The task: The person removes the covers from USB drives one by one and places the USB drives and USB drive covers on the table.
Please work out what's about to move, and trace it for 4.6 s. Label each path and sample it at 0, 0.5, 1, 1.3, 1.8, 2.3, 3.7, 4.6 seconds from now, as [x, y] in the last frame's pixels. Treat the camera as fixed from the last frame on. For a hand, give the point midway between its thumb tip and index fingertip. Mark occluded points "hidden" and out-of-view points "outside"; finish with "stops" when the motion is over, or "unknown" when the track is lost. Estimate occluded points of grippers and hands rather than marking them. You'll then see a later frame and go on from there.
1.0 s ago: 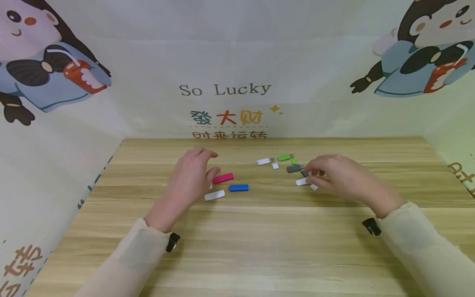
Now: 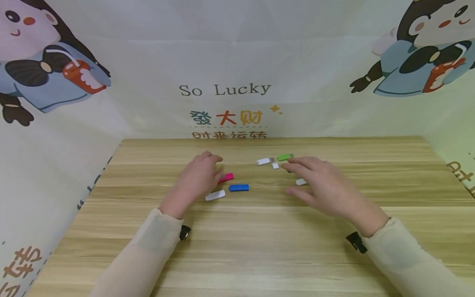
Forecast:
pink USB drive: [223, 178] [223, 178] [225, 177] [224, 177] [223, 178] [223, 177] [251, 172] [270, 180]
pink USB cap: [231, 176] [231, 176] [230, 176] [231, 176] [230, 177] [230, 176] [259, 171] [279, 180]
left hand: [220, 165] [221, 170] [221, 175] [219, 177] [218, 177] [218, 177] [244, 172] [262, 179]
right hand: [275, 177] [271, 179] [270, 181] [271, 181] [271, 181] [272, 181] [267, 173] [265, 179]

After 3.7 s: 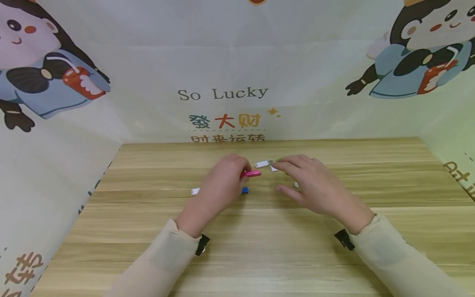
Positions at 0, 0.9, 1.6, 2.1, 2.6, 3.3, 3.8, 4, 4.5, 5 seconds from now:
pink USB drive: [249, 174] [268, 182] [268, 184] [270, 184] [272, 184] [271, 186] [268, 184] [267, 183] [265, 183] [260, 182]
pink USB cap: [258, 173] [277, 182] [278, 183] [278, 184] [277, 183] [279, 185] [281, 184] [281, 183] stops
left hand: [243, 174] [261, 181] [263, 182] [263, 183] [265, 182] [266, 182] [264, 183] [264, 182] [260, 181] [256, 182]
right hand: [266, 175] [263, 181] [264, 183] [263, 184] [264, 184] [264, 184] [264, 183] [264, 182] [266, 183] [274, 184]

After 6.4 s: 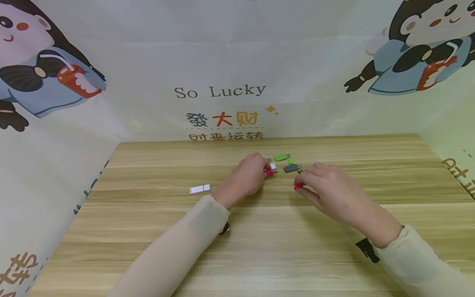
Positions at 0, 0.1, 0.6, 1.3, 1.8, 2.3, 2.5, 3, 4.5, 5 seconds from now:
pink USB cap: [298, 186] [298, 186] [299, 188] [299, 189] [298, 188] [295, 184] [292, 182] [286, 178] [278, 180] [280, 180]
left hand: [260, 171] [260, 171] [261, 170] [262, 170] [261, 169] [259, 164] [257, 164] [248, 168] [227, 177] [226, 175]
right hand: [286, 186] [286, 186] [287, 187] [286, 188] [286, 188] [284, 184] [282, 183] [277, 179] [271, 178] [271, 176]

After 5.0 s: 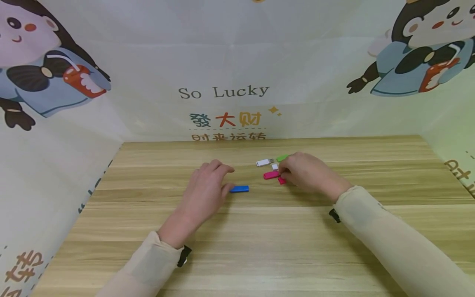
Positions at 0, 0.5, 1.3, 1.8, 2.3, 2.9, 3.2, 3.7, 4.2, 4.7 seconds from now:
blue USB drive: [237, 189] [237, 189] [237, 189] [237, 189] [237, 189] [242, 189] [241, 189] [242, 189] [246, 184] [252, 179]
blue USB cap: [246, 188] [246, 188] [246, 188] [246, 188] [246, 188] [246, 188] [246, 189] [247, 189] [252, 185] [258, 179]
left hand: [229, 175] [230, 173] [235, 175] [236, 178] [237, 183] [234, 186] stops
right hand: [274, 176] [273, 170] [280, 175] [283, 180] [284, 183] [283, 183] [284, 183] [283, 183] [280, 179] [275, 174]

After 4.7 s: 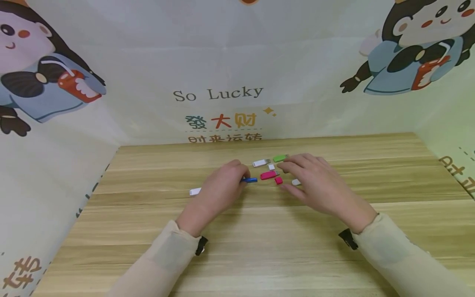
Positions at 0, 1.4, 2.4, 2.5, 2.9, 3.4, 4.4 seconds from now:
blue USB drive: [247, 180] [266, 179] [267, 181] [268, 182] [269, 182] [267, 182] [265, 180]
blue USB cap: [255, 180] [274, 178] stops
left hand: [242, 179] [260, 177] stops
right hand: [271, 175] [261, 178] stops

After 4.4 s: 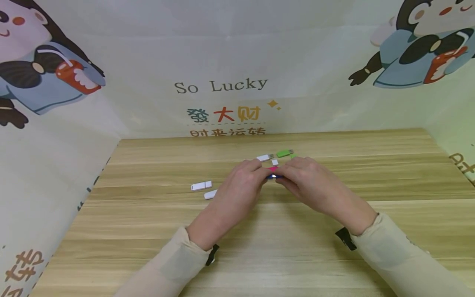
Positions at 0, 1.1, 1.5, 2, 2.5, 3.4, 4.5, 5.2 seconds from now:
blue USB drive: [269, 177] [263, 174] [264, 174] [266, 174] [276, 180] [282, 184] stops
blue USB cap: [280, 177] [285, 170] [290, 169] [298, 172] [303, 177] [304, 182] [292, 185] [290, 188]
left hand: [263, 174] [257, 174] [257, 174] [259, 175] [267, 178] [273, 180] [256, 172] [231, 174]
right hand: [265, 176] [273, 172] [279, 171] [285, 173] [290, 177] [292, 181] [283, 185] [281, 187]

